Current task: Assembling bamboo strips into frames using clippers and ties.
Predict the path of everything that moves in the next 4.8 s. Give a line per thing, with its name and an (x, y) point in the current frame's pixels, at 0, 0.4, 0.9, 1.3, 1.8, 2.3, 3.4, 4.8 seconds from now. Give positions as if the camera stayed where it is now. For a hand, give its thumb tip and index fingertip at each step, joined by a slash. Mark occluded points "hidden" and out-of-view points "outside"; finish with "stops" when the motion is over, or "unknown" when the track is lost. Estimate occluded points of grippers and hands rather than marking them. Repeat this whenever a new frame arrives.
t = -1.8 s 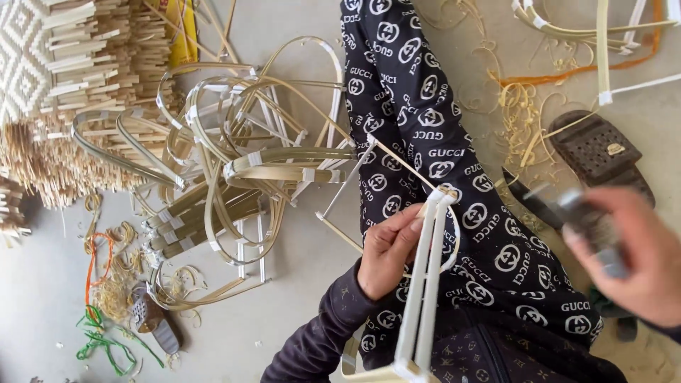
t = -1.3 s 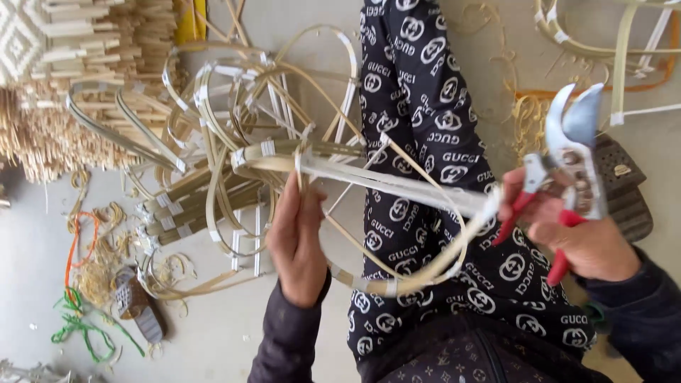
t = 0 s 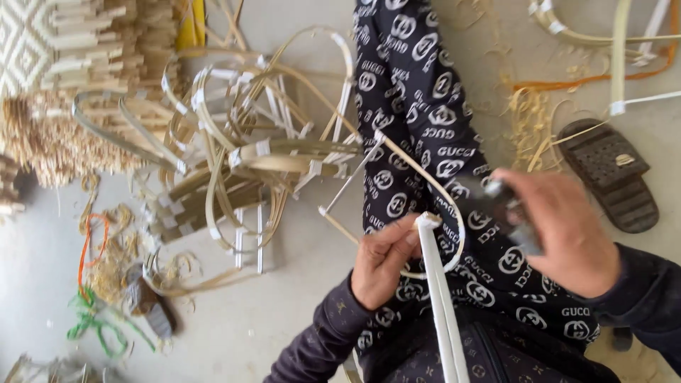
U-shaped bamboo frame with white ties: (438, 309) (433, 311) (399, 315) (453, 238) (429, 248) (495, 279) (432, 228) (547, 253)
red-handled pruning shears: (509, 216) (475, 234) (520, 207) outside (673, 207) stops
gray cloth with green trim: (613, 314) (613, 314) (613, 314) (613, 314) (611, 310) (413, 237) (379, 260) (440, 207)
left hand: (418, 234)/(434, 216) (423, 247)/(441, 226) (411, 238)/(426, 219) (380, 181)/(394, 158) (408, 173)/(424, 152) (433, 195)/(446, 171) (327, 210)/(339, 182) (448, 227)/(453, 195)
right hand: (507, 235)/(494, 180) (498, 265)/(465, 196) (506, 213)/(515, 200) (657, 197)/(656, 198) (612, 321)/(632, 309) (511, 245)/(508, 214) (498, 250)/(485, 233) (486, 179)/(484, 175)

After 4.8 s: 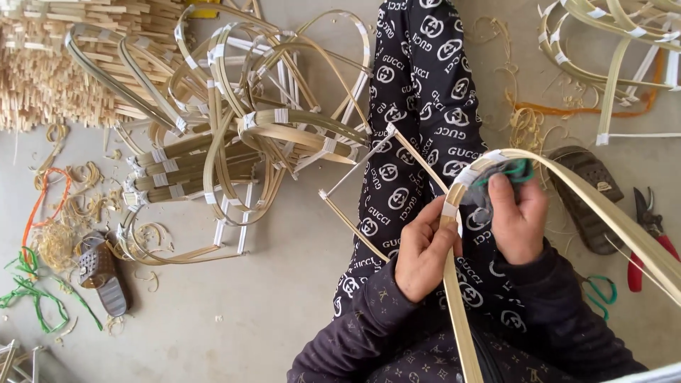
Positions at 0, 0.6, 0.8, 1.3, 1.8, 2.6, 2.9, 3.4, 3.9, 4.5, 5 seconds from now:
U-shaped bamboo frame with white ties: (543, 255) (543, 254) (550, 260) (547, 237) (546, 248) (549, 244) (546, 250) (547, 241) (553, 198) (514, 178) (508, 198)
gray cloth with green trim: (498, 183) (484, 195) (459, 197) (468, 204) (413, 211) (419, 210) (454, 195) (448, 184) (427, 204) (524, 141) (532, 163)
left hand: (454, 224)/(460, 196) (454, 224)/(458, 195) (458, 227)/(464, 197) (451, 223)/(449, 193) (449, 226)/(452, 198) (454, 224)/(457, 196) (452, 224)/(457, 198) (464, 238)/(463, 206) (456, 227)/(457, 200) (443, 244)/(459, 226) (435, 247)/(452, 232)
right hand: (487, 187)/(484, 184) (477, 196)/(470, 175) (459, 197)/(466, 181) (482, 193)/(496, 188) (453, 213)/(456, 195) (456, 202)/(462, 189) (493, 201)/(495, 189) (471, 176)/(485, 169) (458, 200)/(464, 187) (488, 150)/(498, 146) (468, 178)/(475, 179)

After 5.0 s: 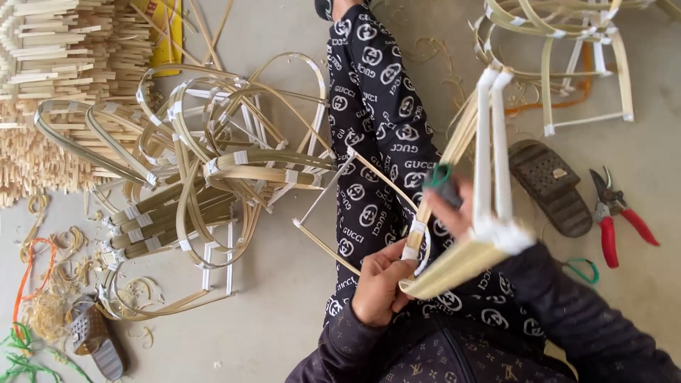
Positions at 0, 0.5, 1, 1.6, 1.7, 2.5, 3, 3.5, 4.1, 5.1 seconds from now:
U-shaped bamboo frame with white ties: (468, 202) (453, 196) (440, 234) (420, 225) (426, 222) (400, 215) (405, 219) (404, 221) (398, 229) (421, 250)
gray cloth with green trim: (443, 185) (518, 110) (439, 175) (409, 174) (408, 175) (424, 195) (397, 214) (392, 224) (398, 242) hidden
left hand: (410, 262)/(424, 244) (409, 268)/(428, 250) (421, 256)/(431, 241) (407, 263)/(416, 246) (405, 262)/(414, 246) (397, 265)/(406, 262) (391, 268)/(403, 261) (388, 264)/(400, 256) (372, 255)/(398, 258) (381, 239)/(395, 221)
right hand: (426, 191)/(434, 189) (485, 118)/(484, 116) (429, 194)/(429, 194) (424, 187)/(428, 174) (415, 190)/(417, 176) (417, 205)/(416, 191) (408, 223)/(410, 214) (404, 235)/(405, 223) (397, 256)/(396, 239) (464, 230)/(452, 212)

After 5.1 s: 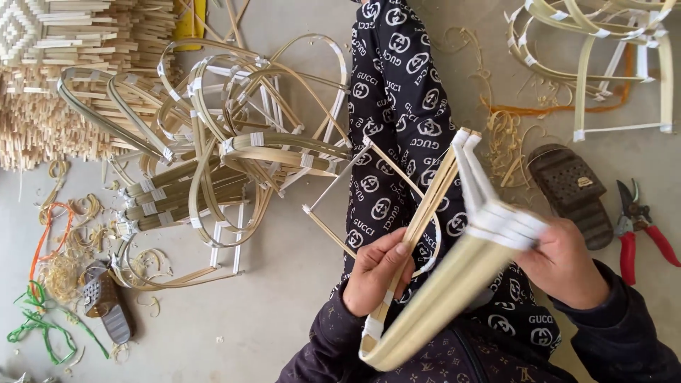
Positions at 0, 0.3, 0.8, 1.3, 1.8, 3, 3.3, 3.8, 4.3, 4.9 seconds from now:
U-shaped bamboo frame with white ties: (442, 255) (446, 242) (438, 221) hidden hidden hidden hidden hidden hidden hidden
U-shaped bamboo frame with white ties: (375, 211) (375, 211) (375, 211) (375, 211) (391, 225) (451, 220) (439, 235) (423, 249) (405, 245) (439, 254)
left hand: (401, 239)/(417, 221) (392, 236)/(405, 221) (355, 226)/(351, 201) (328, 231)/(312, 214) (397, 272)/(400, 251) (354, 208)/(347, 176) (367, 203)/(368, 175) (372, 183)/(377, 163) (347, 185)/(348, 167) (386, 320)/(378, 270)
right hand: (491, 240)/(479, 220) (502, 242)/(488, 224) (499, 266)/(479, 225) unknown

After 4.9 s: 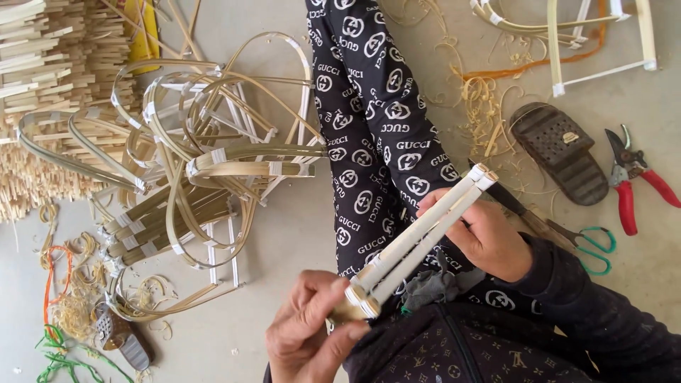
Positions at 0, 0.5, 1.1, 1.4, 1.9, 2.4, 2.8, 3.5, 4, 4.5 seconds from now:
U-shaped bamboo frame with white ties: (410, 250) (437, 256) (449, 250) (402, 225) (393, 213) (448, 225) (398, 221) (441, 225) (450, 245) (457, 272)
knife with dark blade and wooden handle: (524, 213) (524, 213) (524, 213) (524, 213) (544, 208) (516, 303) (592, 279) (540, 314) (496, 310) (448, 311)
left hand: (360, 331)/(341, 284) (388, 255)/(401, 240) (407, 253)/(421, 251) (378, 246)/(391, 240) (367, 253)/(380, 235) (394, 264)/(410, 252) (365, 256)/(378, 243) (393, 249)/(412, 242) (396, 275)/(413, 270) (394, 289)/(410, 287)
right hand: (439, 214)/(429, 204) (461, 196)/(440, 192) (460, 194)/(445, 161) (494, 164)/(487, 143) (527, 190)/(525, 175) (469, 250)/(444, 223) (545, 217)/(527, 200) (481, 249)/(457, 224) (438, 272)/(430, 243) (421, 298)/(406, 273)

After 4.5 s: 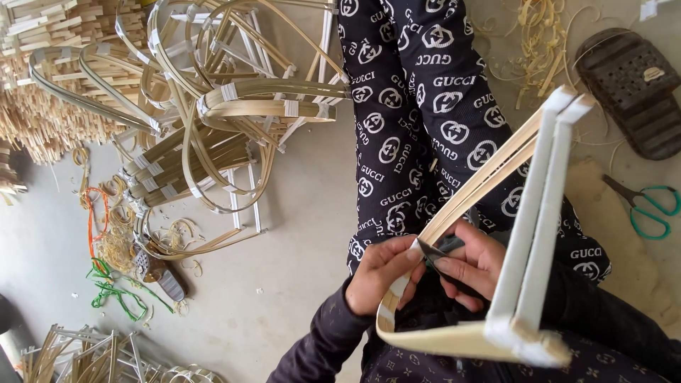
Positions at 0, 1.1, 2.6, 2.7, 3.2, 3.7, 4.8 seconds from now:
U-shaped bamboo frame with white ties: (484, 239) (459, 271) (478, 285) (472, 292) (483, 281) (467, 295) (480, 290)
knife with dark blade and wooden handle: (468, 277) (520, 262) (471, 265) (497, 282) (475, 293) (511, 273) (468, 301)
left hand: (411, 253)/(429, 252) (389, 289)/(402, 296) (380, 298)/(399, 300) (375, 297)/(395, 297) (391, 300)/(406, 313) (390, 289)/(409, 280) (394, 290)/(411, 297)
right hand: (440, 264)/(426, 236) (478, 232)/(461, 212) (456, 268)/(440, 250) (466, 259)/(448, 235) (455, 269)/(437, 246) (484, 247)/(465, 220) (445, 284)/(428, 252)

